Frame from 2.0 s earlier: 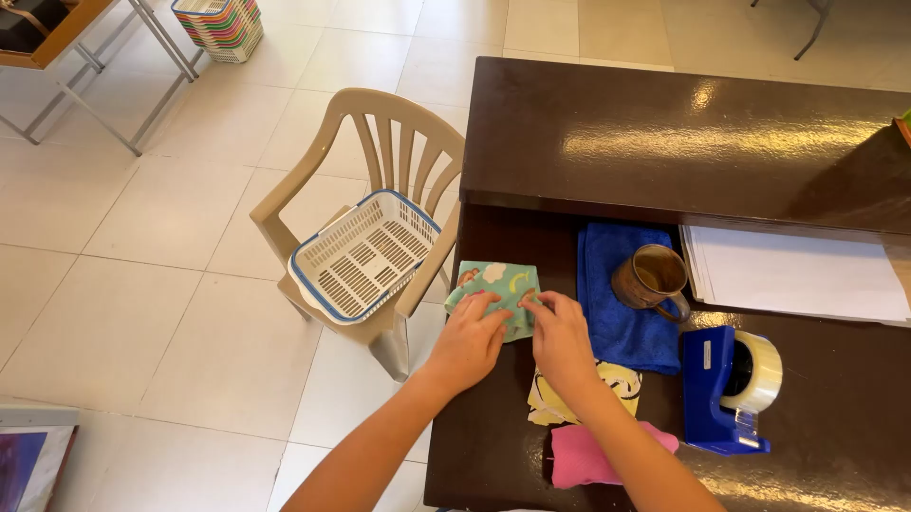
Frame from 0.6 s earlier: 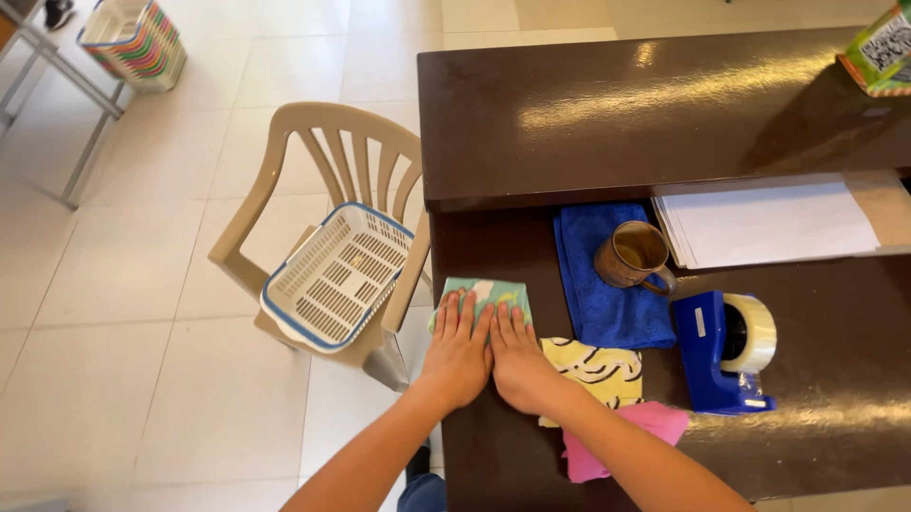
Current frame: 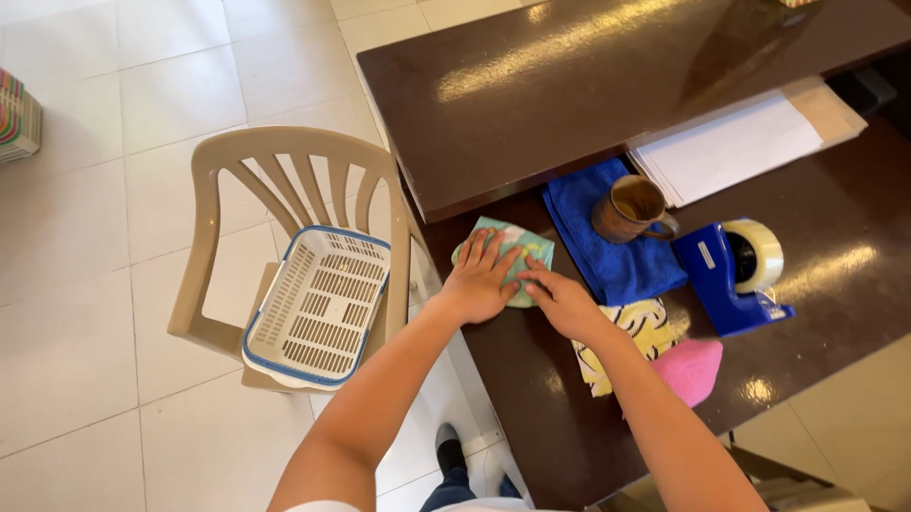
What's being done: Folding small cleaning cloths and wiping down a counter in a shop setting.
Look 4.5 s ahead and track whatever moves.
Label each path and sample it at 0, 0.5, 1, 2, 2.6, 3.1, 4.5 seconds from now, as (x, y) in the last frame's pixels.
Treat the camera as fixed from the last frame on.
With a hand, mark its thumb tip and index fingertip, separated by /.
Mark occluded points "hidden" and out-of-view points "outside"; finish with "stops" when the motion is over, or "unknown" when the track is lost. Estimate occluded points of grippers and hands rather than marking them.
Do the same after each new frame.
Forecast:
mint green patterned cloth: (505, 260) (517, 288) (504, 259) (496, 246) (492, 236) (511, 228) (525, 268)
left hand: (516, 285)/(515, 249) (520, 318)/(523, 276) (506, 285)/(497, 241) (480, 270)/(492, 243) (469, 249)/(480, 218) (511, 256)/(520, 231) (499, 294)/(533, 276)
right hand: (528, 289)/(517, 276) (534, 312)/(532, 282) (508, 283)/(518, 254) (495, 284)/(506, 258) (488, 268)/(491, 240) (535, 273)/(529, 238) (529, 322)/(522, 295)

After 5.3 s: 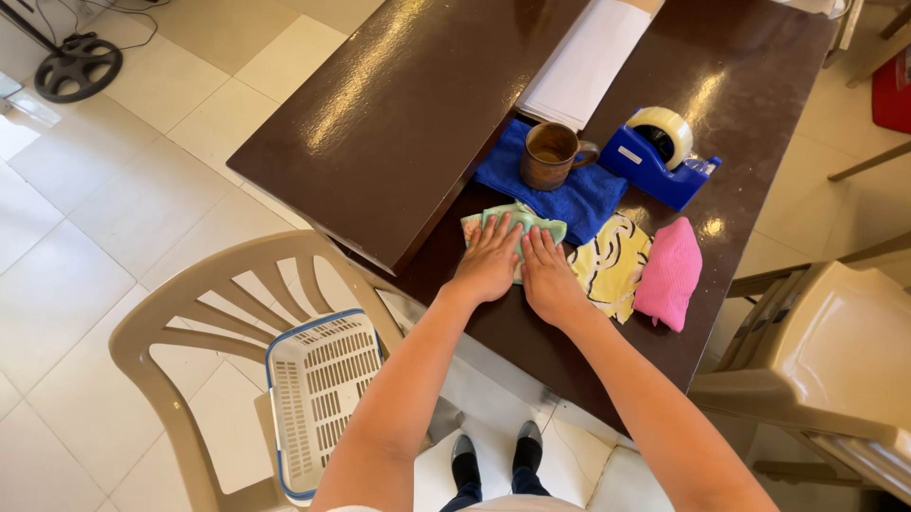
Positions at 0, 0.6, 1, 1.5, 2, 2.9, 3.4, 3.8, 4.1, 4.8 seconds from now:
mint green patterned cloth: (515, 239) (500, 295) (527, 263) (526, 316) (528, 258) (627, 375) (520, 265) (510, 251) (485, 275) (503, 269)
left hand: (517, 255)/(517, 226) (499, 316)/(505, 283) (528, 285)/(532, 254) (524, 345)/(531, 309) (526, 285)/(535, 252) (611, 403)/(630, 370) (513, 291)/(524, 261) (500, 271)/(511, 244) (466, 295)/(481, 266) (490, 285)/(509, 261)
right hand: (524, 269)/(525, 236) (512, 331)/(512, 296) (534, 297)/(536, 265) (529, 360)/(536, 325) (533, 294)/(537, 262) (613, 420)/(632, 388) (513, 308)/(529, 273) (497, 291)/(517, 259) (465, 315)/(486, 281) (487, 303)/(502, 272)

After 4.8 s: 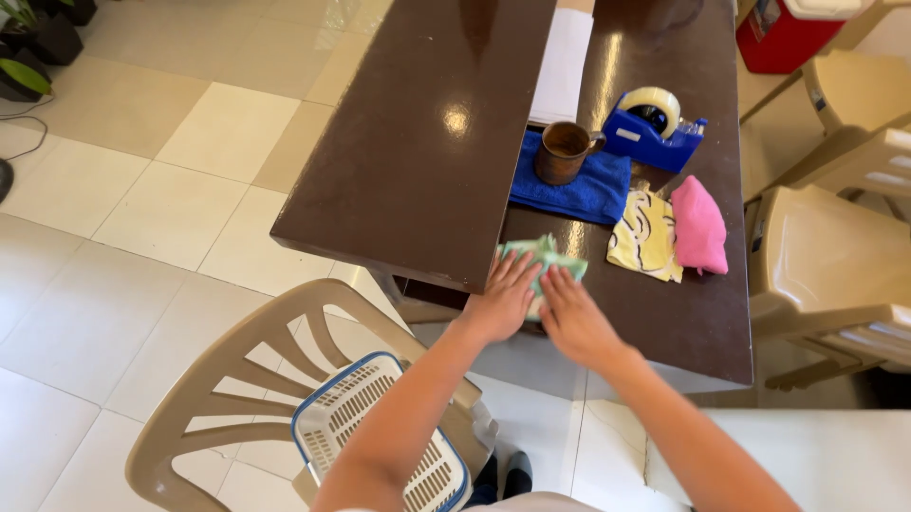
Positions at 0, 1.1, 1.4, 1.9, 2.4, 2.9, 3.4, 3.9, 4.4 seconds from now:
mint green patterned cloth: (541, 273) (552, 275) (550, 293) (425, 200) (422, 242) (400, 220) (380, 209) (409, 216) (367, 199)
left hand: (532, 293)/(540, 265) (556, 304)/(556, 279) (543, 303)/(547, 295) (424, 245)/(436, 213) (415, 284)/(423, 250) (381, 179)/(384, 157) (417, 247)/(399, 211) (409, 240)/(416, 212) (365, 223)/(372, 192)
right hand: (541, 310)/(543, 276) (565, 302)/(569, 291) (562, 293)/(556, 284) (439, 240)/(443, 229) (430, 289)/(433, 259) (439, 206)/(438, 188) (424, 215)/(403, 204) (418, 251)/(423, 216) (374, 229)/(383, 196)

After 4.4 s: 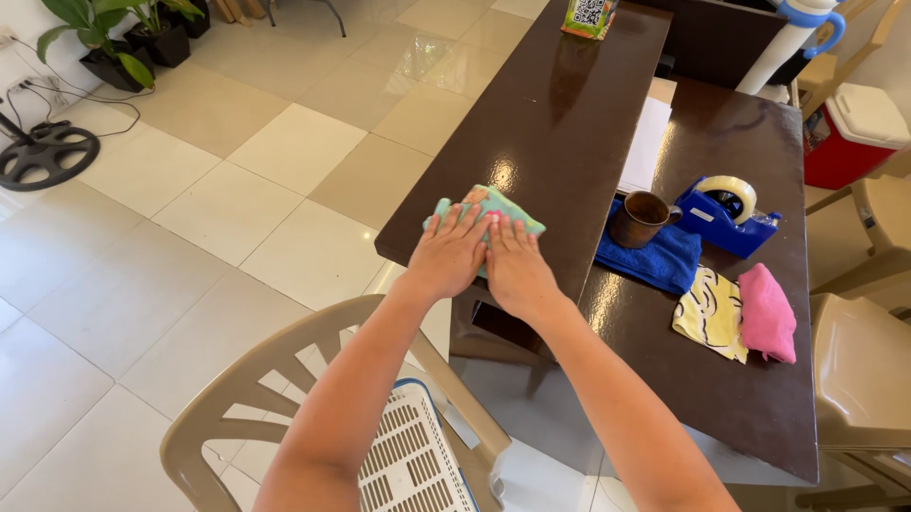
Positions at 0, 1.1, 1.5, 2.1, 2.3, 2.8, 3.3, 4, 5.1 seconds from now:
mint green patterned cloth: (484, 225) (499, 237) (460, 230) (564, 281) (565, 278) (515, 265) (500, 260) (531, 244) (581, 230)
left hand: (481, 247)/(486, 219) (474, 258)/(487, 232) (442, 254)/(452, 228) (543, 302)/(558, 272) (543, 292)/(563, 267) (487, 284)/(509, 258) (470, 281)/(493, 254) (495, 246)/(528, 234) (545, 224)/(580, 222)
right hand: (489, 254)/(496, 224) (492, 262)/(509, 238) (455, 261)/(470, 233) (560, 305)/(581, 282) (558, 299)/(581, 280) (510, 292)/(531, 266) (491, 283)/(516, 262) (508, 258)/(545, 254) (557, 241)/(595, 247)

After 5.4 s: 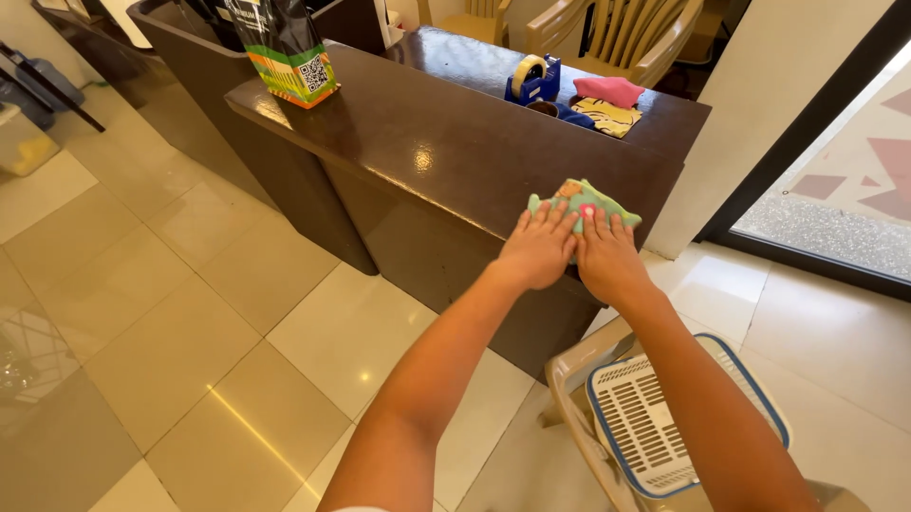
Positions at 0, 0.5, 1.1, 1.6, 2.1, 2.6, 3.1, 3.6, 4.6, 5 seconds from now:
mint green patterned cloth: (582, 215) (579, 226) (567, 208) (597, 162) (643, 148) (624, 243) (552, 231) (565, 168) (636, 189) (532, 230)
left hand: (571, 240)/(573, 215) (567, 238)/(576, 216) (565, 236)/(567, 202) (595, 182)/(597, 156) (642, 161)/(647, 141) (618, 265)/(637, 236) (541, 251)/(557, 220) (562, 182)/(570, 157) (630, 204)/(642, 181) (520, 255)/(537, 223)
right hand: (582, 245)/(589, 218) (579, 251)/(584, 225) (575, 234)/(570, 208) (602, 183)/(597, 161) (649, 167)/(650, 148) (630, 277)/(638, 247) (546, 266)/(561, 235) (566, 192)/(572, 168) (635, 216)/(643, 191) (527, 270)/(540, 234)

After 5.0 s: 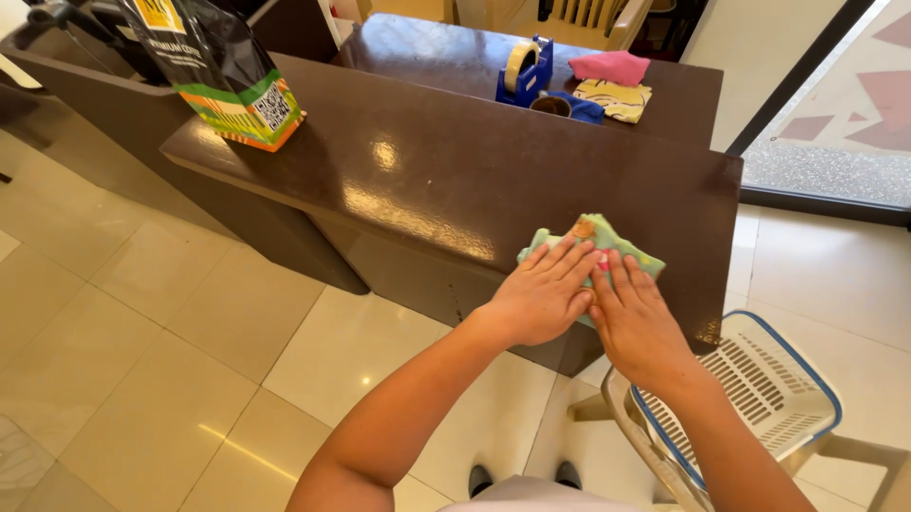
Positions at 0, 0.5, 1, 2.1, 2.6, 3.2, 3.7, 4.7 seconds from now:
mint green patterned cloth: (589, 265) (528, 200) (545, 123) (500, 225) (474, 201) (513, 115) (558, 120) (440, 214)
left hand: (586, 299)/(593, 254) (530, 222)/(531, 187) (549, 139)/(546, 114) (489, 248)/(507, 216) (465, 223)/(478, 190) (510, 126)/(515, 103) (558, 127)/(561, 107) (427, 239)/(441, 204)
right hand: (593, 311)/(597, 266) (538, 233)/(536, 198) (555, 149)/(553, 123) (511, 260)/(512, 235) (471, 236)/(480, 201) (516, 143)/(521, 113) (561, 142)/(569, 115) (439, 255)/(450, 217)

